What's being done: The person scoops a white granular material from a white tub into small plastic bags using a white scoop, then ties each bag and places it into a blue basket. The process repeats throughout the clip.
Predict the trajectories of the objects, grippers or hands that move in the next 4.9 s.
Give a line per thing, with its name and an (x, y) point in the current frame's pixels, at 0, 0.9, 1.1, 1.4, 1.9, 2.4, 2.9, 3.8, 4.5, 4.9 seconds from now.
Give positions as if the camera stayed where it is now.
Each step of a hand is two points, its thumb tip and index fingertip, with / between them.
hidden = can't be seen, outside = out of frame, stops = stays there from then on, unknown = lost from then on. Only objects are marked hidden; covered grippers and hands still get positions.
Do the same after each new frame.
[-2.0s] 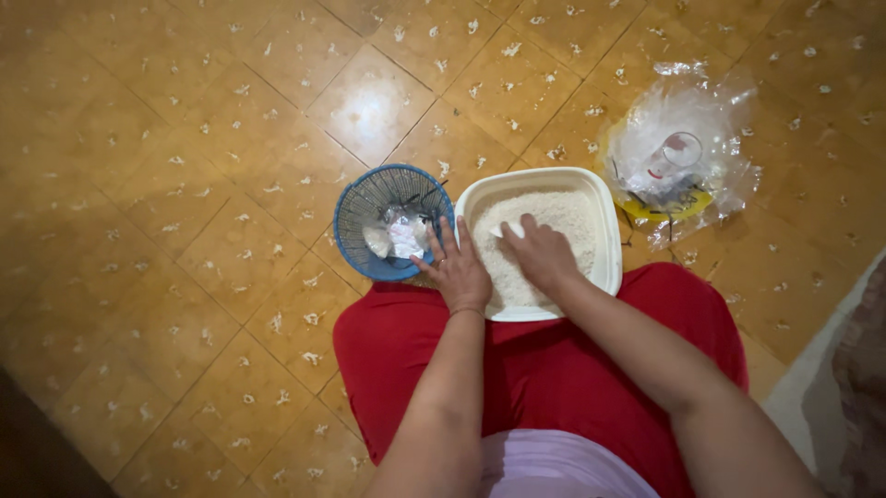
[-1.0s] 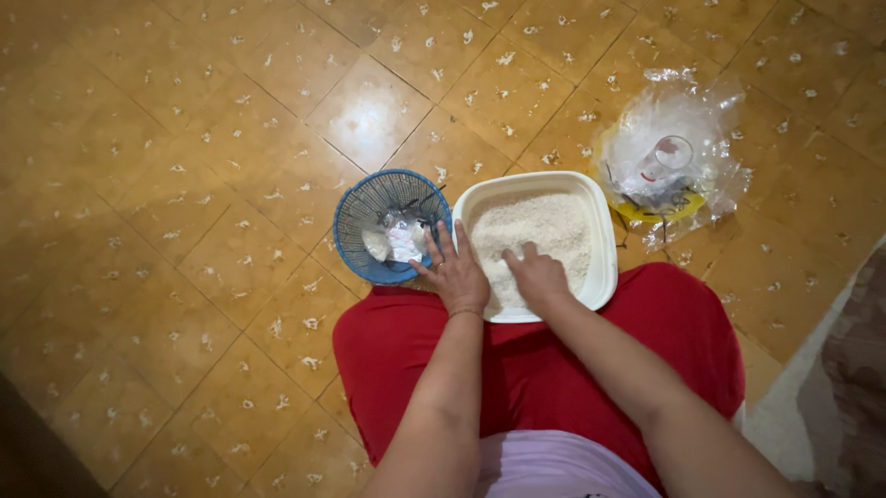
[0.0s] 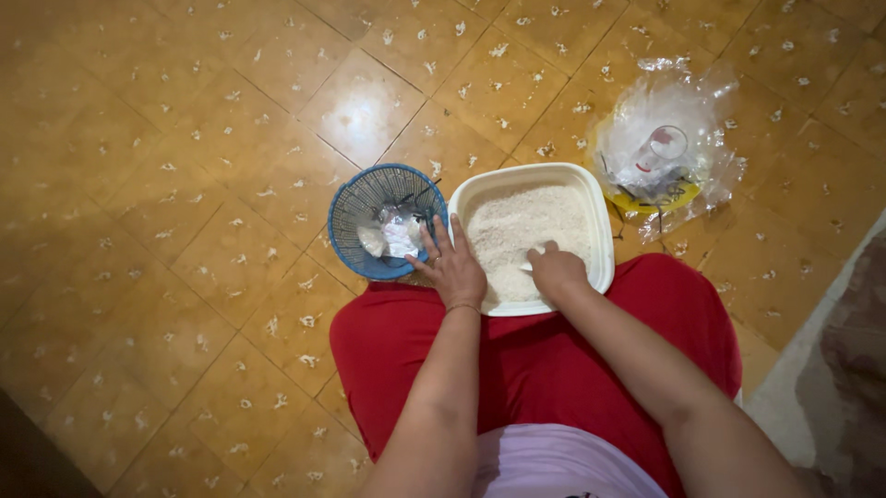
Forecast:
small white plastic scoop: (532, 261) (542, 227) (559, 203) (532, 193) (517, 218) (500, 244) (530, 249) (515, 227) hidden hidden
right hand: (534, 266)/(528, 253) (547, 238)/(550, 223) (561, 203)/(570, 194) (542, 197)/(543, 191) (493, 221)/(493, 205) (510, 251)/(511, 244) (533, 262)/(533, 253) (523, 235)/(524, 232) (539, 210)/(542, 206) (526, 213)/(528, 215)

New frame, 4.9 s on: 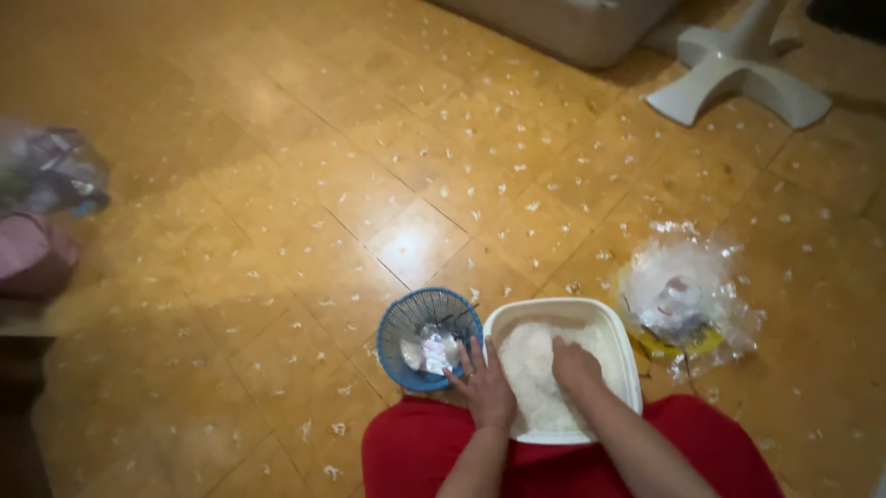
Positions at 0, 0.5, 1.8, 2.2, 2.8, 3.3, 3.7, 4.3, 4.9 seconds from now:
small white plastic scoop: hidden hidden (535, 344) (523, 375) (515, 358) (563, 360) (578, 346) (592, 337) (572, 357)
right hand: (560, 349)/(562, 351) (555, 365)/(553, 358) (542, 337)/(543, 348) (528, 379)/(531, 375) (525, 365)/(523, 358) (568, 367)/(566, 345) (594, 357)/(583, 333) (598, 352)/(598, 355) (604, 390)/(601, 393)

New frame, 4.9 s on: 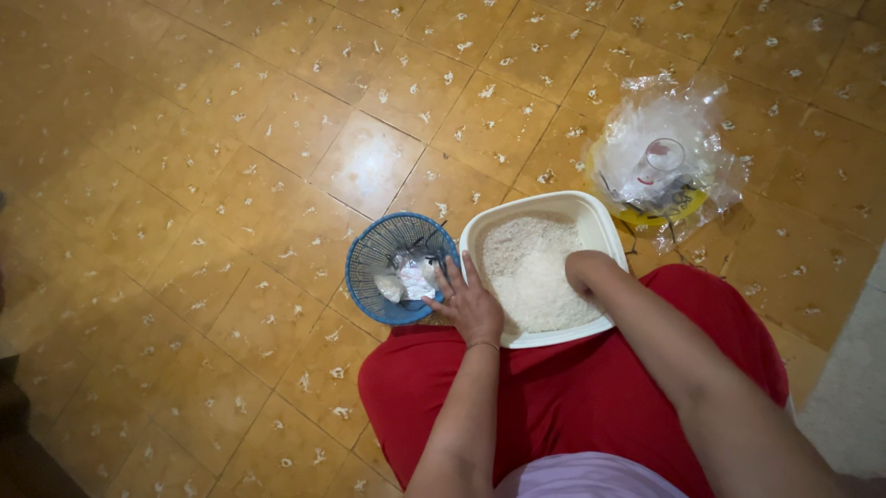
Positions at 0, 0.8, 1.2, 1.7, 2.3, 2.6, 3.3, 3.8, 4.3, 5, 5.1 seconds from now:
small white plastic scoop: (546, 255) (527, 282) (524, 262) (542, 249) (562, 222) (547, 212) (539, 253) (542, 257) (540, 255) (516, 238) (519, 242)
right hand: (581, 279)/(580, 283) (537, 287)/(528, 280) (533, 274)/(522, 270) (548, 257)/(535, 261) (575, 231)/(573, 208) (553, 224)/(549, 218) (539, 271)/(534, 250) (545, 273)/(535, 254) (545, 260)/(542, 251) (524, 254)/(514, 233) (525, 260)/(516, 239)

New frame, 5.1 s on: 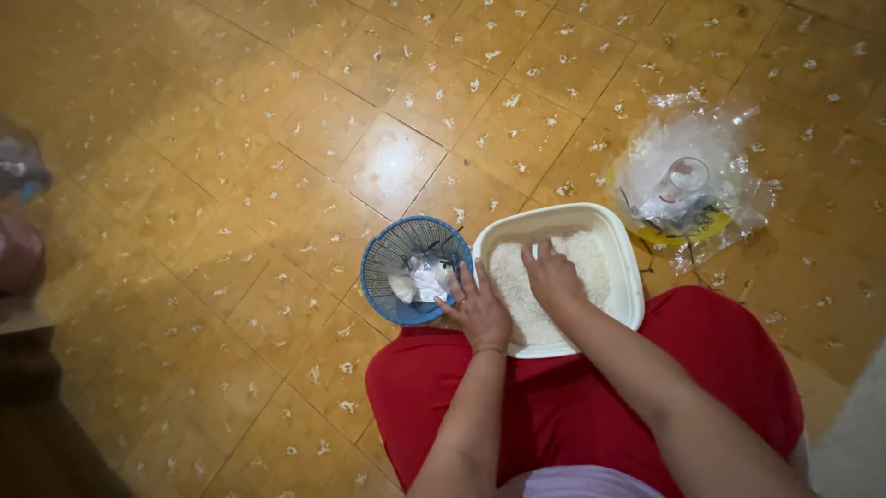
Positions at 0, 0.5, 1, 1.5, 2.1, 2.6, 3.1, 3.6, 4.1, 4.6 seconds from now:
small white plastic scoop: (534, 250) (541, 262) (543, 270) (504, 259) (509, 267) stops
right hand: (539, 268)/(532, 247) (546, 281)/(537, 258) (549, 279)/(544, 267) (507, 271)/(504, 249) (518, 284)/(510, 261) stops

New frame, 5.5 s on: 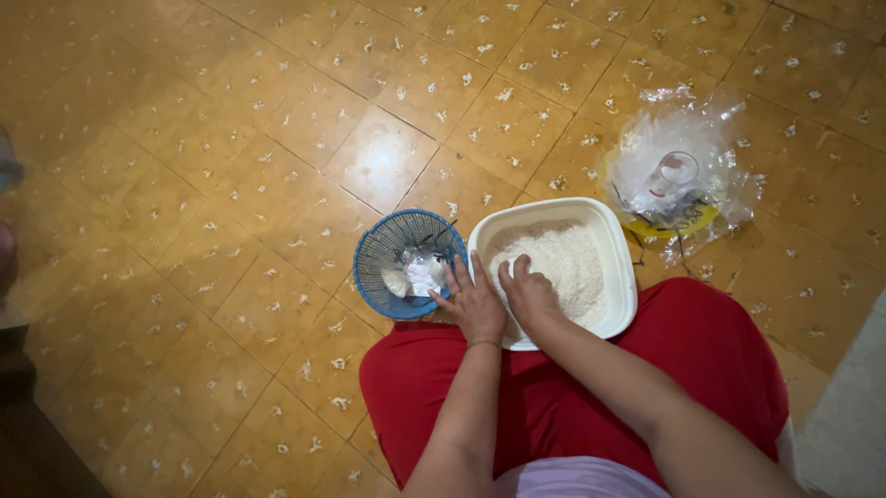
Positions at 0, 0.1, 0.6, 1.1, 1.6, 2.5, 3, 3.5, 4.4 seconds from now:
small white plastic scoop: (511, 268) (512, 268) (511, 269) (512, 269) (512, 269) (516, 266) (514, 267) (514, 266) (571, 242)
right hand: (519, 286)/(511, 263) (519, 286)/(511, 261) (519, 286)/(510, 262) (521, 289)/(511, 264) (520, 287)/(511, 263) (521, 286)/(511, 262) (519, 285)/(511, 262) (520, 286)/(510, 263) (579, 248)/(581, 245)

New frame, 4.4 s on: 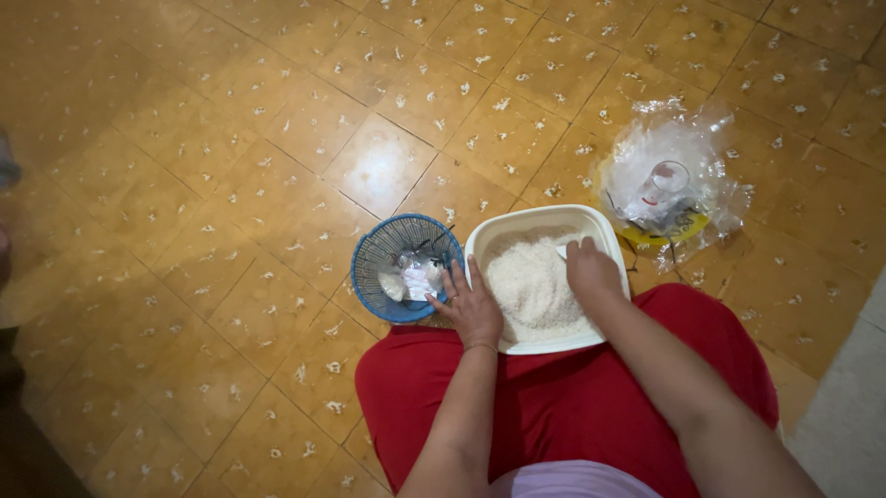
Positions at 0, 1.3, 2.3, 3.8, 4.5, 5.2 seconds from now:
right hand: (574, 257)/(575, 253) (564, 277)/(568, 275) (563, 283)/(564, 284) (556, 294)/(558, 295) stops

